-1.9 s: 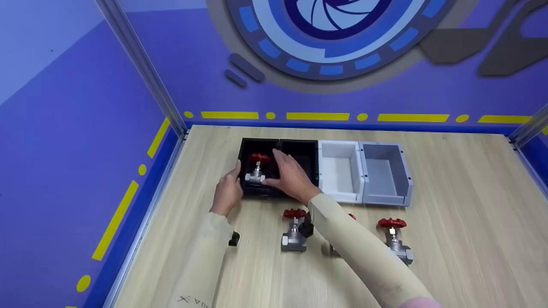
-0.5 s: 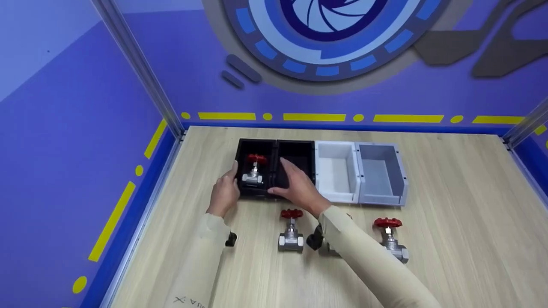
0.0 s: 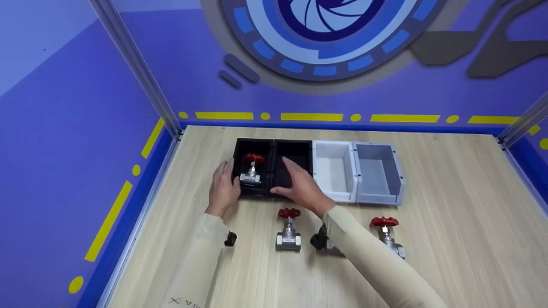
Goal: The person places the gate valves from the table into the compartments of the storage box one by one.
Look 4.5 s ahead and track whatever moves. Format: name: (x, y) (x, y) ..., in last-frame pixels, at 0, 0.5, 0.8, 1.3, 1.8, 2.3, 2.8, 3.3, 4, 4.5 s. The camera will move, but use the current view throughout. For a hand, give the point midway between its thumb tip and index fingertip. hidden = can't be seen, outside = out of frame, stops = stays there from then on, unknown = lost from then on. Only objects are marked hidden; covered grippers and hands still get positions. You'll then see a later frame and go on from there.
left hand: (239, 170) (248, 165) (255, 168) (267, 172) (272, 173) (274, 174) stops

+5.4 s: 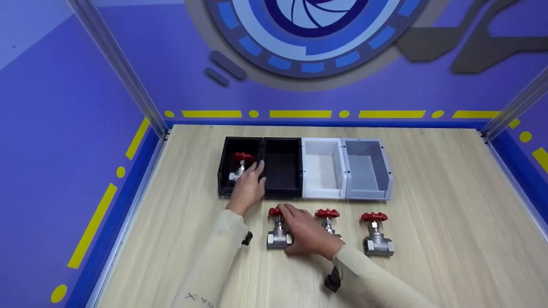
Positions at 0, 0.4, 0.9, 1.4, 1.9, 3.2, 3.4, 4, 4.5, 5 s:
silver gate valve with red handwheel: (279, 230) (279, 230) (278, 228) (279, 225) (279, 222) (279, 212) (280, 211) (279, 206) (280, 202) (279, 198)
right hand: (285, 230) (285, 230) (286, 228) (285, 225) (286, 223) (285, 213) (285, 211) (285, 207) (285, 203) (285, 200)

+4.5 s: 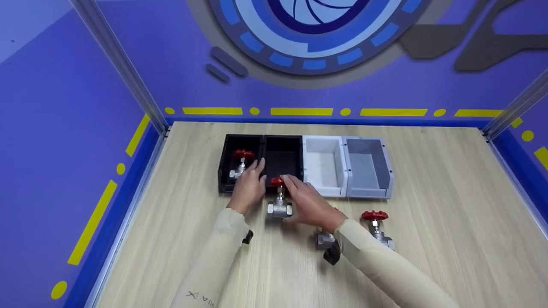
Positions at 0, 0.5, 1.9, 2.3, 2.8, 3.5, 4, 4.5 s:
silver gate valve with red handwheel: (280, 199) (279, 196) (280, 187) (280, 185) (281, 181) (281, 177) (281, 174) (282, 171)
right hand: (286, 201) (285, 197) (286, 189) (286, 187) (287, 184) (287, 180) (287, 176) (288, 173)

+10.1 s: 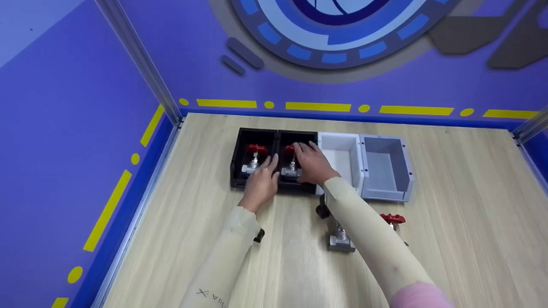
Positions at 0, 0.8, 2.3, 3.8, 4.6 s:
right hand: (298, 165) (300, 165) (298, 164) (304, 165) (313, 164)

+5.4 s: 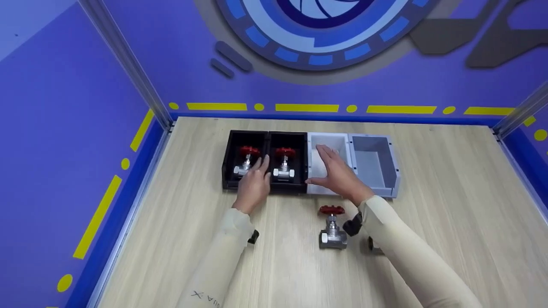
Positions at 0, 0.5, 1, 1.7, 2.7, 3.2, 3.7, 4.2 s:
left hand: (272, 167) (272, 167) (274, 170) (283, 168) (304, 171) (309, 172) stops
right hand: (314, 166) (322, 170) (323, 175) (329, 183) (332, 200) (333, 213) (337, 225) (339, 230)

